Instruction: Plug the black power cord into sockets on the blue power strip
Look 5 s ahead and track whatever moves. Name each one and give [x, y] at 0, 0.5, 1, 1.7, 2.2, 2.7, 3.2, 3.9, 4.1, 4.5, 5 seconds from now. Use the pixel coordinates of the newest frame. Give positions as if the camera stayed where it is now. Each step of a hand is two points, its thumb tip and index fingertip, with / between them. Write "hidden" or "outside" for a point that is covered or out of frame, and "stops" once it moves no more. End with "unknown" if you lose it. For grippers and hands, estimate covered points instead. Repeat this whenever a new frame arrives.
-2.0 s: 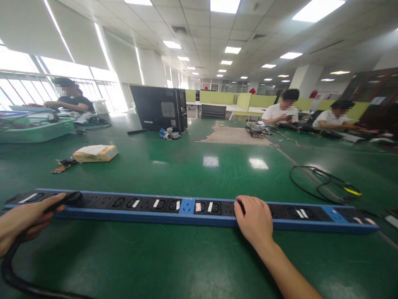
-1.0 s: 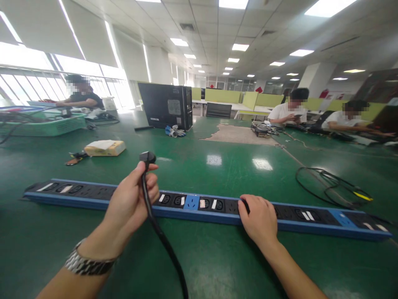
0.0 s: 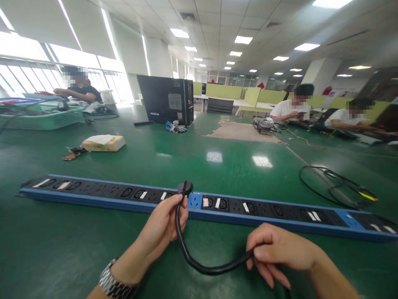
black power cord: [205, 270] [201, 287] [193, 272] [199, 276] [259, 284] [265, 285] [281, 264] [267, 267] [266, 267] [263, 279] [378, 271]
left hand: [184, 193]/[186, 204] [194, 198]/[190, 219] [201, 200]/[195, 224] [209, 198]/[214, 213] [243, 206]/[245, 222] [246, 208]/[250, 230] [221, 203]/[222, 196] stops
right hand: [256, 248]/[252, 270] [239, 264]/[263, 280] [228, 266]/[234, 273] [220, 277]/[226, 279] [253, 250]/[261, 256] [238, 200]/[235, 201] [241, 192]/[241, 200] [234, 193]/[234, 200] [235, 195]/[235, 201] [234, 199]/[236, 201] [289, 180]/[286, 181]

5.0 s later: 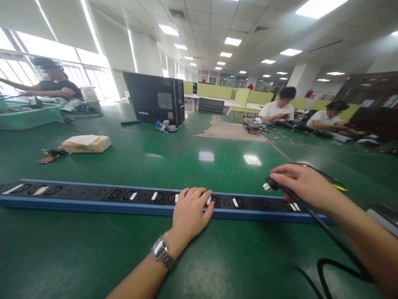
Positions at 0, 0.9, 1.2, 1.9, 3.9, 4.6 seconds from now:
black power cord: [342, 247] [365, 275] [364, 274] [369, 278] [387, 244] [356, 257]
right hand: [272, 175]/[271, 176] [323, 195]/[333, 208] [321, 197]/[330, 208] [324, 199]/[333, 208] [308, 184]/[319, 194] [275, 191]/[286, 203]

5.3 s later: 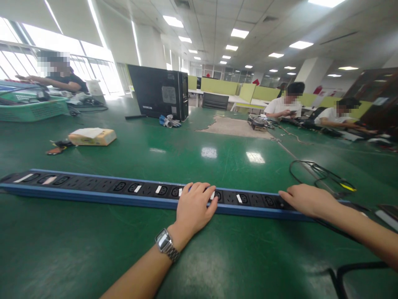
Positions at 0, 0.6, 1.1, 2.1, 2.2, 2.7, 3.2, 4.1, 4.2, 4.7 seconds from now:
black power cord: [361, 266] [359, 248] [309, 239] [275, 253] [274, 253] [275, 245] [272, 256] [261, 260] stops
left hand: [216, 198]/[217, 189] [216, 198]/[217, 189] [216, 198]/[217, 189] [216, 201]/[218, 205] [223, 213]/[222, 220] [227, 221]/[219, 233] [230, 223]/[222, 236] [236, 200]/[239, 214] [239, 200]/[241, 211] [239, 199]/[241, 210]
right hand: [279, 192]/[291, 204] [279, 190]/[292, 202] [240, 182]/[254, 197] [225, 188]/[231, 195] [225, 187]/[231, 195] [228, 187]/[236, 198] [227, 188]/[234, 200] [240, 191]/[239, 195] stops

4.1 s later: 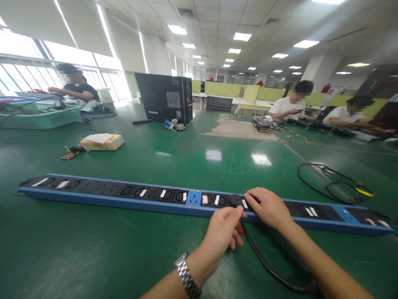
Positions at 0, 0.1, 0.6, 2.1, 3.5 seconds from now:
black power cord: [271, 271] [270, 269] [271, 269] [203, 286] [143, 278]
left hand: [242, 205]/[246, 219] [245, 205]/[248, 217] [246, 205]/[248, 215] [196, 195]/[195, 214] [153, 191]/[147, 208]

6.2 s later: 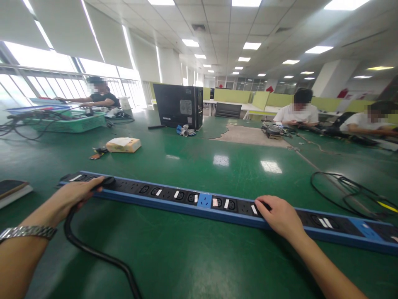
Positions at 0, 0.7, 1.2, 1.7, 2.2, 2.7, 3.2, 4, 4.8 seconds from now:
black power cord: [90, 250] [100, 231] [131, 264] [139, 268] [221, 201] [234, 247] [233, 262] [239, 262] [292, 276]
left hand: [107, 180]/[99, 191] [79, 159]/[82, 167] [161, 186]/[158, 200] [168, 191]/[162, 207] [155, 145]/[166, 149] [194, 197]/[198, 207] [207, 198]/[203, 213] [208, 199]/[206, 214] [247, 203]/[247, 219]

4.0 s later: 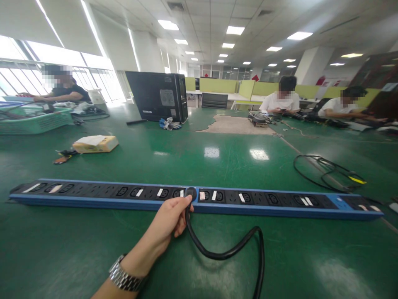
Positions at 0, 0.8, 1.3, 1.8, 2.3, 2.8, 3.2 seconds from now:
black power cord: [227, 254] [278, 259] [264, 265] [249, 243] [253, 243] [304, 243] [327, 236]
left hand: [193, 195]/[192, 211] [233, 194]/[235, 210] [238, 198]/[233, 216] [240, 194]/[233, 213] [230, 202]/[231, 215] [224, 201]/[226, 190] [224, 202]/[225, 191]

